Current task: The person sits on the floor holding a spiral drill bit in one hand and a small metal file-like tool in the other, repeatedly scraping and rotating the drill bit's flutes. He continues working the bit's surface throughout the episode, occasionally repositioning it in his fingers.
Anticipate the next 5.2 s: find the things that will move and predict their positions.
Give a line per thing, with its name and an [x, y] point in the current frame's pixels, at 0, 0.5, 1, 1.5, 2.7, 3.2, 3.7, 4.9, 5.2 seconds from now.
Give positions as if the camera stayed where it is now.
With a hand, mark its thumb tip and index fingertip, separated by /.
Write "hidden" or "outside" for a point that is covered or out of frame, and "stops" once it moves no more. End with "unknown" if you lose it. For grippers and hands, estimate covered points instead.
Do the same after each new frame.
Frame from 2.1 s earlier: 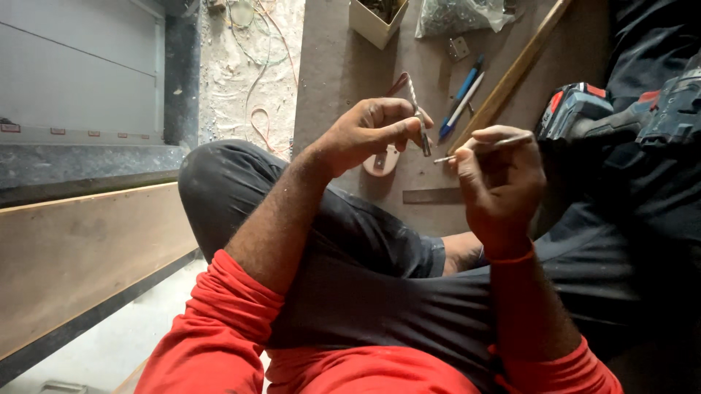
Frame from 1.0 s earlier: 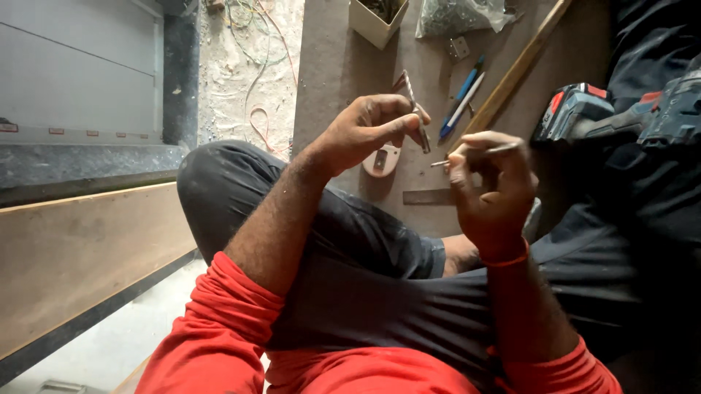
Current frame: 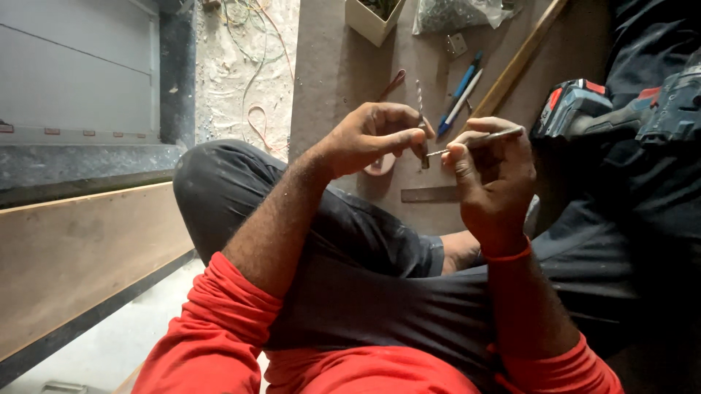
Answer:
spiral steel drill bit: [422, 123] [415, 113] [423, 124] [410, 100] [424, 129] [419, 121] [421, 125] [410, 108] [383, 83]
thin-tipped metal tool with thick shank: [475, 142] [486, 144] [480, 140] [455, 160] [475, 140] [467, 149] [472, 144] [497, 142] [454, 150]
left hand: [419, 138]/[430, 137] [413, 122]/[426, 122] [419, 134]/[432, 133] [410, 115]/[423, 113] [420, 137]/[429, 137] [414, 129]/[427, 129] [416, 132]/[426, 132] [405, 113]/[420, 113] [378, 89]/[399, 87]
right hand: [456, 147]/[475, 125] [463, 149]/[482, 136] [461, 146]/[481, 133] [438, 166]/[448, 148] [458, 142]/[473, 134] [448, 153]/[464, 143] [452, 147]/[470, 138] [493, 141]/[513, 132] [457, 143]/[460, 141]

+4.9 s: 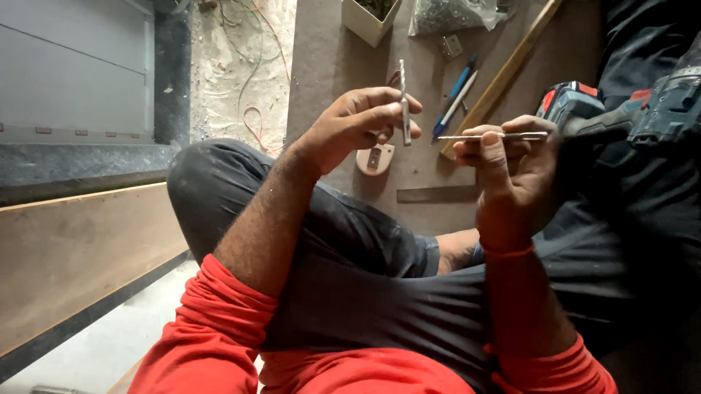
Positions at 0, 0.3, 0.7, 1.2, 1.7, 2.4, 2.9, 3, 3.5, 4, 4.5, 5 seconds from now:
spiral steel drill bit: [404, 103] [376, 78] [361, 52] [364, 59] [377, 68] [401, 96] [399, 97] [398, 97] [403, 99] [400, 93] [358, 62] [358, 62]
thin-tipped metal tool with thick shank: [492, 137] [450, 145] [454, 146] [458, 147] [462, 148] [473, 129] [468, 116] [464, 121] [465, 126] [465, 125] [419, 139] [418, 139]
left hand: [399, 109]/[415, 108] [371, 84]/[392, 82] [343, 57]/[367, 46] [347, 65]/[370, 52] [370, 72]/[387, 68] [397, 95]/[410, 93] [399, 98]/[410, 97] [399, 98]/[409, 98] [402, 100]/[415, 101] [398, 96]/[410, 97] [361, 61]/[365, 58] [359, 58]/[364, 55]
right hand: [489, 135]/[509, 126] [452, 138]/[456, 136] [341, 158]/[340, 151] [331, 162]/[326, 160] [446, 152]/[448, 140] [465, 131]/[469, 121] [464, 127]/[463, 111] [468, 127]/[467, 112] [471, 125]/[470, 121] [463, 128]/[467, 120] [421, 147]/[418, 129] [417, 147]/[416, 133]

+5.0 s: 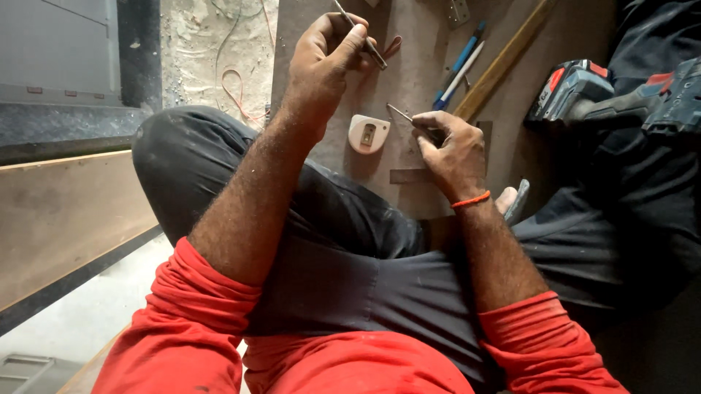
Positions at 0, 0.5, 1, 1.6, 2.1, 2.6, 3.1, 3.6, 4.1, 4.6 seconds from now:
spiral steel drill bit: [358, 33] [359, 31] [360, 33] [379, 42] [411, 82] [419, 94] [414, 89] [407, 69] [413, 84] [415, 91]
thin-tipped metal tool with thick shank: [418, 124] [420, 124] [419, 129] [479, 101] [496, 99] [475, 115] [461, 129] [496, 122] [486, 105] [476, 111]
left hand: [359, 29]/[365, 25] [361, 30]/[366, 26] [361, 29]/[368, 28] [379, 41]/[392, 37] [410, 82]/[424, 79] [420, 92]/[429, 94] [416, 90]/[423, 91] [405, 71]/[416, 68] [410, 86]/[422, 84] [416, 93]/[427, 92]
right hand: [418, 132]/[416, 116] [419, 128]/[418, 115] [417, 129]/[418, 120] [489, 103]/[481, 99] [471, 105]/[486, 93] [447, 115]/[467, 104] [440, 125]/[456, 115] [459, 122]/[482, 109] [462, 112]/[488, 83] [450, 115]/[478, 94]

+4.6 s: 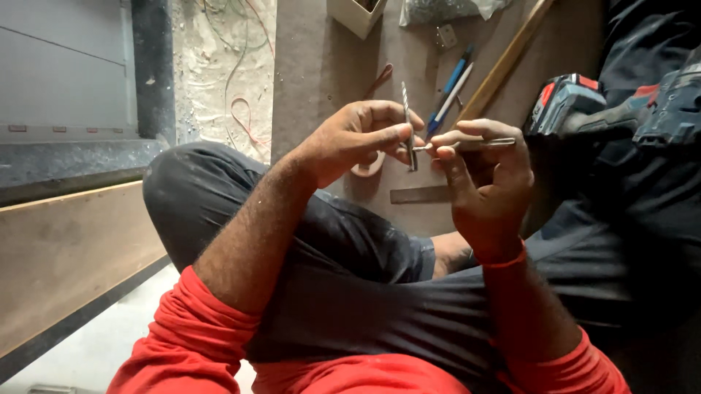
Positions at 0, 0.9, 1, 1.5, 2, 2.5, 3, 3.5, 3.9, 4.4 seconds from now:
spiral steel drill bit: [409, 126] [396, 106] [400, 108] [407, 122] [411, 129] [405, 122] [396, 116] [407, 129] [408, 135] [405, 128]
thin-tipped metal tool with thick shank: [466, 144] [484, 146] [482, 142] [469, 137] [470, 140] [460, 148] [475, 151] [470, 144] [459, 150] [461, 164]
left hand: [409, 128]/[421, 125] [393, 106]/[409, 100] [396, 109]/[412, 104] [406, 127]/[420, 122] [406, 133]/[420, 131] [402, 128]/[416, 125] [392, 115]/[410, 110] [402, 132]/[418, 129] [406, 139]/[420, 137] [403, 131]/[418, 128]
right hand: [441, 149]/[467, 129] [459, 151]/[482, 130] [460, 148]/[486, 122] [446, 148]/[475, 102] [448, 148]/[477, 104] [437, 158]/[459, 111] [454, 159]/[475, 121] [447, 152]/[473, 114] [434, 157]/[459, 119] [438, 171]/[454, 136]

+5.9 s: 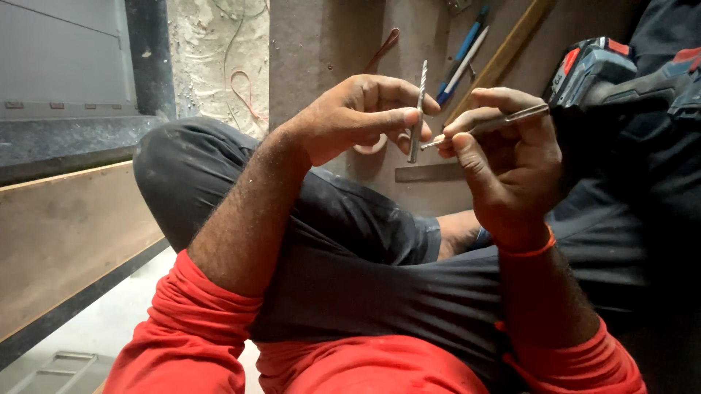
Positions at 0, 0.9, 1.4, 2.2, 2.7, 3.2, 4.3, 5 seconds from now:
thin-tipped metal tool with thick shank: [485, 127] [471, 146] [482, 136] [477, 137] [478, 143] [491, 132] [486, 130] [459, 143]
right hand: [460, 135]/[483, 103] [446, 155]/[461, 118] [455, 145]/[476, 114] [449, 145]/[469, 114] [449, 154]/[464, 120] [473, 140]/[499, 115] [468, 137]/[493, 113] [435, 151]/[459, 120]

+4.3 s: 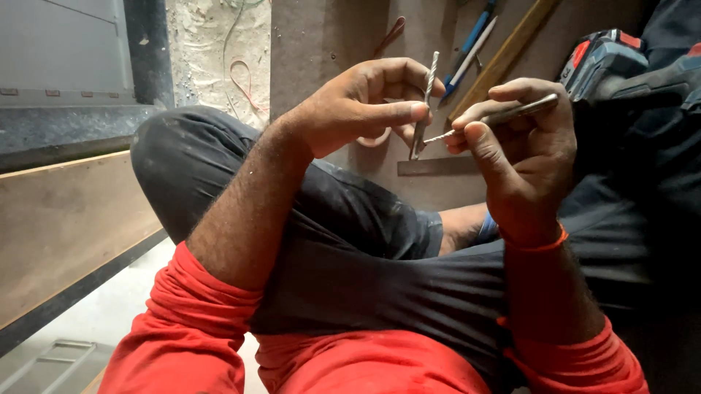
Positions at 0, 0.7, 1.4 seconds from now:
thin-tipped metal tool with thick shank: [491, 120] [463, 134] [499, 116]
left hand: [420, 111]/[439, 91] [418, 108]/[434, 90] [416, 104]/[438, 58]
right hand: [473, 128]/[498, 103] [439, 142]/[463, 109] [484, 123]/[508, 92]

